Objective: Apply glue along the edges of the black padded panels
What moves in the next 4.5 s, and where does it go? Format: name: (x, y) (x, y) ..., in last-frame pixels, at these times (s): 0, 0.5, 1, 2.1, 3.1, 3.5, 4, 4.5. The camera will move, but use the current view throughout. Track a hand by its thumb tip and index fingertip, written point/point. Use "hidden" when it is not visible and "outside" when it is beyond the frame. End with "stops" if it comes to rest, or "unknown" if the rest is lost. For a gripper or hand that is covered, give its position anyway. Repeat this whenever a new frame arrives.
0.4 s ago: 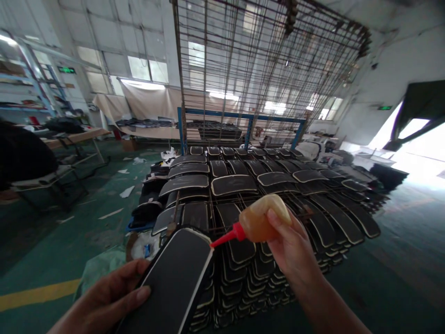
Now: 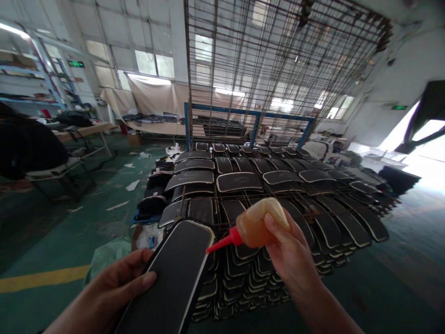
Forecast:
amber glue squeeze bottle with red nozzle: (258, 225) (243, 254) (229, 290) (236, 264) (247, 221) (285, 168) (255, 207) (220, 256)
black padded panel: (170, 283) (155, 305) (141, 310) (147, 281) (128, 265) (137, 255) (181, 229) hidden
left hand: (156, 278)/(158, 260) (160, 267)/(156, 256) (150, 261)/(149, 252) (119, 287)/(119, 277) (114, 287)/(99, 288) (121, 278)/(113, 269) (177, 246)/(171, 240) unknown
right hand: (266, 214)/(266, 206) (252, 242)/(252, 222) (241, 281)/(239, 242) (245, 256)/(249, 233) (255, 211)/(248, 211) (291, 159)/(287, 158) unknown

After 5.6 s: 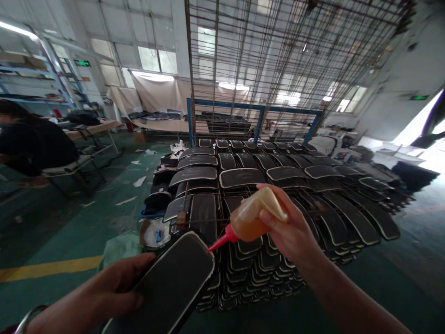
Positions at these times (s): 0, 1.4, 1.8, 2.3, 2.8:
amber glue squeeze bottle with red nozzle: (253, 217) (248, 241) (241, 265) (238, 283) (229, 226)
black padded panel: (165, 292) (160, 294) (153, 299) (146, 282) (164, 279)
left hand: (141, 304)/(171, 272) (161, 279)/(175, 256) (161, 268)/(172, 245) (150, 252)/(154, 236) (161, 261)/(168, 241)
right hand: (259, 212)/(259, 189) (255, 232)/(258, 216) (250, 257)/(250, 227) (249, 278)/(250, 236) (233, 220)/(234, 211)

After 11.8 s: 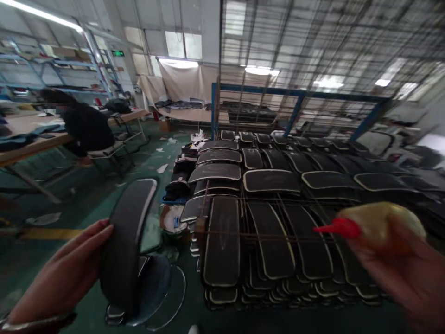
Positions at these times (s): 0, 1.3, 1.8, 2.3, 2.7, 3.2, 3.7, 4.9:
amber glue squeeze bottle with red nozzle: (375, 229) (424, 285) outside (410, 272) (396, 280) outside outside outside
black padded panel: (127, 243) hidden hidden (242, 283) (239, 285) (246, 315) (238, 311) (227, 269)
right hand: (387, 211)/(376, 212) outside/(413, 229) outside/(439, 248) outside/(425, 247) (441, 279)/(410, 253) outside/(426, 288) outside/(435, 325) outside

